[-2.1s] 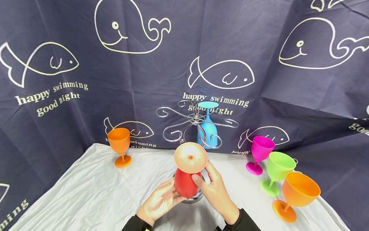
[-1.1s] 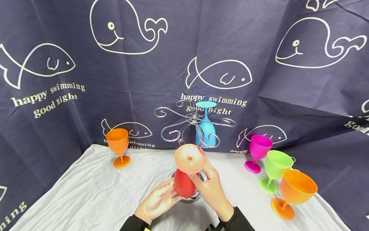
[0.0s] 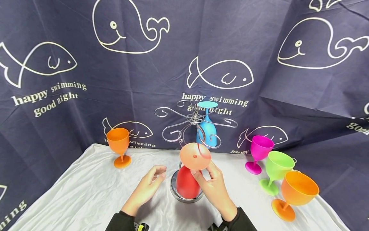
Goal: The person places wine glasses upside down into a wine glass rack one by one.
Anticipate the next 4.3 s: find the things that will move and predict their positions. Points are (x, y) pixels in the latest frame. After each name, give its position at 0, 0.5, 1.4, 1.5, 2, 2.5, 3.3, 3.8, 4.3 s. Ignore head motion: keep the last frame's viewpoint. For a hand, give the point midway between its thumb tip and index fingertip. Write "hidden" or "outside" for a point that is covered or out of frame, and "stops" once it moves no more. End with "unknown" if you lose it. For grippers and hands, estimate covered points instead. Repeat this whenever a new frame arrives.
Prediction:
red plastic wine glass: (191, 175) (192, 175) (202, 169) (203, 168) (206, 164) (214, 157) (217, 148) (217, 146) (218, 145)
left hand: (164, 173) (155, 172) (149, 172) stops
right hand: (191, 166) (192, 165) (201, 161) (202, 160) (206, 156) (215, 146) (219, 134) (219, 131) (219, 129)

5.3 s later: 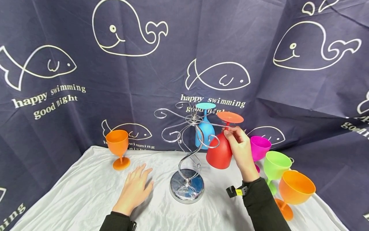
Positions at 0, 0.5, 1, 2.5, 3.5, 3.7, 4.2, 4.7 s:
right hand: (225, 132) (226, 132) (223, 133) (224, 145) (221, 160) (219, 163) (221, 168) (220, 171)

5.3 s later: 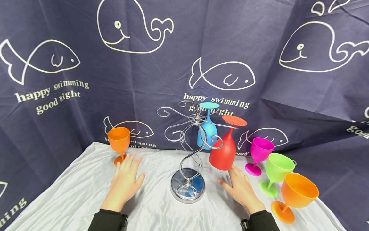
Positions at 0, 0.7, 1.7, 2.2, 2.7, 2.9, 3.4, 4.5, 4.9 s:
orange plastic wine glass: (120, 144) (120, 144) (120, 144) (121, 144) (119, 145) (118, 146) (116, 147) (118, 148) (127, 153)
left hand: (140, 167) (131, 162) (120, 146) (120, 146) (115, 148) (114, 150) (113, 152) (113, 151) (115, 156)

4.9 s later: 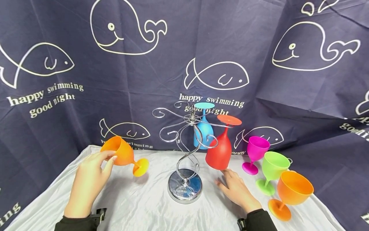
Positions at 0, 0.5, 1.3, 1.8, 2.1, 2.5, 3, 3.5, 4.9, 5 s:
orange plastic wine glass: (123, 154) (133, 160) (148, 171) (156, 174) (161, 176) (165, 177) (172, 179) (178, 178) (181, 175) (182, 174)
left hand: (110, 158) (115, 162) (125, 170) (133, 175) (137, 176) (142, 177) (152, 180) (161, 181) (165, 183) (165, 184)
right hand: (217, 177) (217, 178) (216, 177) (217, 178) (216, 178) (216, 178) (216, 178) (217, 178) (202, 180) (200, 181)

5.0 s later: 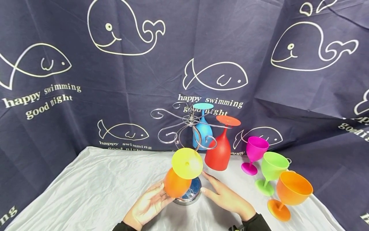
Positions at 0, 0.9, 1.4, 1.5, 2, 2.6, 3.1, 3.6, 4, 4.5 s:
orange plastic wine glass: (181, 175) (184, 178) (184, 179) (184, 178) (186, 179) (185, 178) (189, 179) (188, 176) (188, 175) (192, 174)
left hand: (164, 185) (167, 189) (168, 189) (168, 190) (169, 190) (169, 189) (171, 190) (170, 188) (170, 186) (165, 180)
right hand: (200, 182) (191, 181) (187, 170) (186, 170) (184, 170) (182, 171) (185, 167) (188, 166) (190, 166) (194, 165)

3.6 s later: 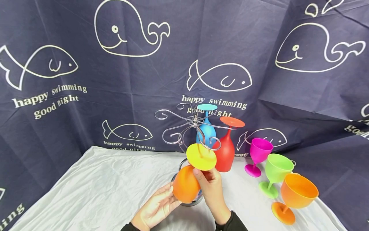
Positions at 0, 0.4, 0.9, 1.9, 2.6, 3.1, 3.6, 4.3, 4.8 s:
orange plastic wine glass: (191, 176) (192, 176) (195, 175) (203, 171) (211, 171) (213, 169) (215, 170) (214, 165) (210, 160)
left hand: (174, 188) (173, 187) (169, 181) (149, 171) unknown
right hand: (192, 167) (193, 167) (197, 165) (204, 162) (212, 158) (217, 154) (219, 155) (218, 149) (214, 145)

